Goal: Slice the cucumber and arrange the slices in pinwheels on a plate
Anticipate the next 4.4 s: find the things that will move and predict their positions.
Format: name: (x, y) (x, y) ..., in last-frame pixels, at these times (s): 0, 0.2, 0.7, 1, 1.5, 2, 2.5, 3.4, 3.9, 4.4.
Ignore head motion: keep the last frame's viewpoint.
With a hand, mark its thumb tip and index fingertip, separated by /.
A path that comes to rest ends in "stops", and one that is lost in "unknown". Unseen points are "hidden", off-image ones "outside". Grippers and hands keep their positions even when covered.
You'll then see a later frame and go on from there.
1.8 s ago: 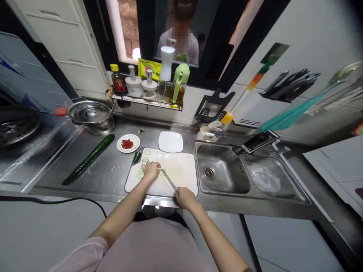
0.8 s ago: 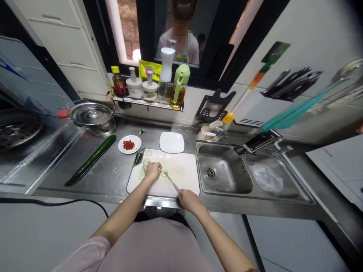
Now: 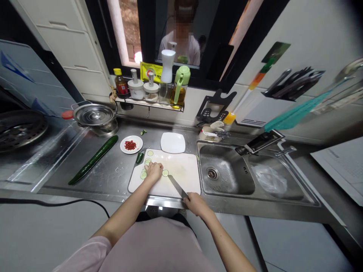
kitchen knife with black handle: (183, 193) (190, 186) (187, 176) stops
round cucumber slice: (166, 173) (166, 173) (166, 173) (166, 173) (165, 182) (144, 178) stops
left hand: (161, 168)/(162, 170) (161, 167)/(162, 170) (163, 168)/(162, 170) (164, 171)/(163, 170) (163, 180)/(164, 180) (143, 177)/(144, 176) (140, 177)/(141, 174) (141, 175)/(142, 175) (151, 153)/(150, 149) (149, 152)/(151, 151)
right hand: (186, 197)/(186, 201) (190, 186)/(191, 190) (187, 177)/(188, 181) stops

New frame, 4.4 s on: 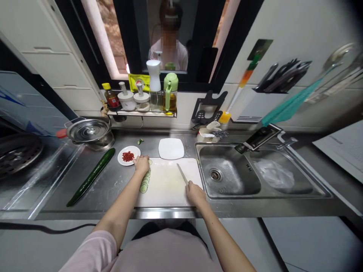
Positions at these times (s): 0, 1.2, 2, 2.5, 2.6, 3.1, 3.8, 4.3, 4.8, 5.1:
kitchen knife with black handle: (186, 182) (181, 186) (177, 191) (176, 189) stops
round cucumber slice: (149, 161) (164, 174) stops
left hand: (147, 162)/(149, 160) (161, 170)/(161, 171) stops
right hand: (188, 185)/(189, 186) (184, 190)/(185, 192) (182, 195)/(181, 197) (180, 193)/(179, 194) stops

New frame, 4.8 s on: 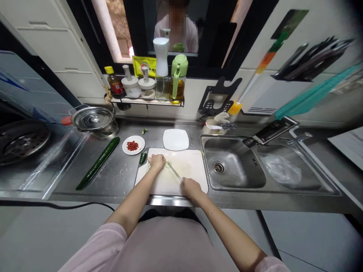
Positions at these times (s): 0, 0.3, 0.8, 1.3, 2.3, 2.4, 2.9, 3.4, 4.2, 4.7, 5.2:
kitchen knife with black handle: (180, 178) (180, 179) (180, 179) (182, 181) (200, 175) (199, 175) (199, 175) (203, 173) stops
round cucumber slice: (168, 164) (168, 164) (168, 164) (168, 164) (147, 179) (146, 179) (146, 180) hidden hidden hidden hidden
left hand: (164, 161)/(165, 162) (164, 161)/(165, 162) (164, 161)/(165, 162) (165, 160)/(165, 162) (147, 176)/(147, 175) (143, 177)/(144, 175) (144, 178)/(144, 176) (153, 177)/(154, 175) (165, 147)/(164, 144) (164, 147)/(164, 146) (166, 147)/(168, 147)
right hand: (185, 183)/(183, 184) (185, 183)/(183, 184) (185, 183)/(183, 184) (187, 186)/(187, 188) (199, 176)/(200, 179) (198, 176)/(200, 179) (198, 176)/(199, 178) (201, 172)/(205, 172) stops

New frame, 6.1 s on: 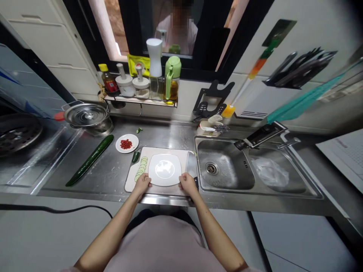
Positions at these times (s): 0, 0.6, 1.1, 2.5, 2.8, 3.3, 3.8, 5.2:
round cucumber slice: (137, 179) (137, 179) (139, 179) (161, 173) (163, 170) (162, 167) (162, 167) (164, 160)
left hand: (151, 178)/(151, 177) (150, 180)/(150, 179) (138, 178)/(137, 173) (158, 171)/(157, 169) (162, 168)/(161, 167) (161, 164)/(162, 162) (164, 167)/(161, 160) (162, 160)/(163, 156)

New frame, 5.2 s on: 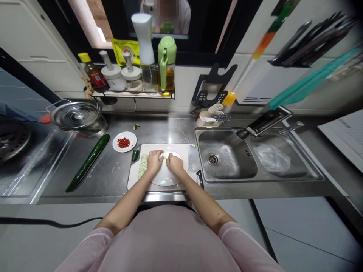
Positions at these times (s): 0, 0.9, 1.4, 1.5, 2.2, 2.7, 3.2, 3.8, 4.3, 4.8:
round cucumber slice: hidden hidden hidden hidden (142, 174) (142, 174) (142, 175) (147, 175) (162, 175) (163, 171)
left hand: (163, 156)/(163, 152) (163, 156)/(164, 154) (163, 156)/(165, 154) (164, 157)/(165, 154) (144, 173)/(144, 169) (141, 177)/(139, 175) (141, 176)/(140, 176) (146, 175)/(143, 176) (163, 174)/(160, 175) (162, 169)/(159, 170)
right hand: (168, 159)/(169, 157) (168, 161)/(167, 159) (168, 161)/(167, 159) (168, 161)/(167, 159) (179, 167)/(177, 166) (180, 170)/(177, 170) (184, 170)/(181, 171) (177, 175)/(175, 173) (164, 173)/(164, 174) (162, 166)/(165, 169)

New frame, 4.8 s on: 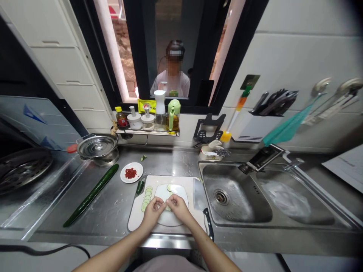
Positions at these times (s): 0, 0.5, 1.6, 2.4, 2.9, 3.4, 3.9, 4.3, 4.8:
round cucumber slice: (166, 206) (165, 201) (166, 201) (169, 194) (169, 191) stops
left hand: (166, 202)/(162, 204) (164, 198)/(163, 196) (167, 198)/(165, 191) (167, 196)/(166, 193) (166, 191)/(167, 190) (165, 190)/(167, 191) (165, 190)/(166, 190) (166, 190)/(165, 188) (166, 190)/(166, 187)
right hand: (166, 199)/(169, 203) (165, 200)/(166, 203) (164, 198)/(168, 204) (172, 193)/(172, 195) (172, 189)/(172, 189) (172, 188)/(172, 188) (172, 188)/(172, 187) (172, 188)/(173, 188) (172, 194)/(171, 193)

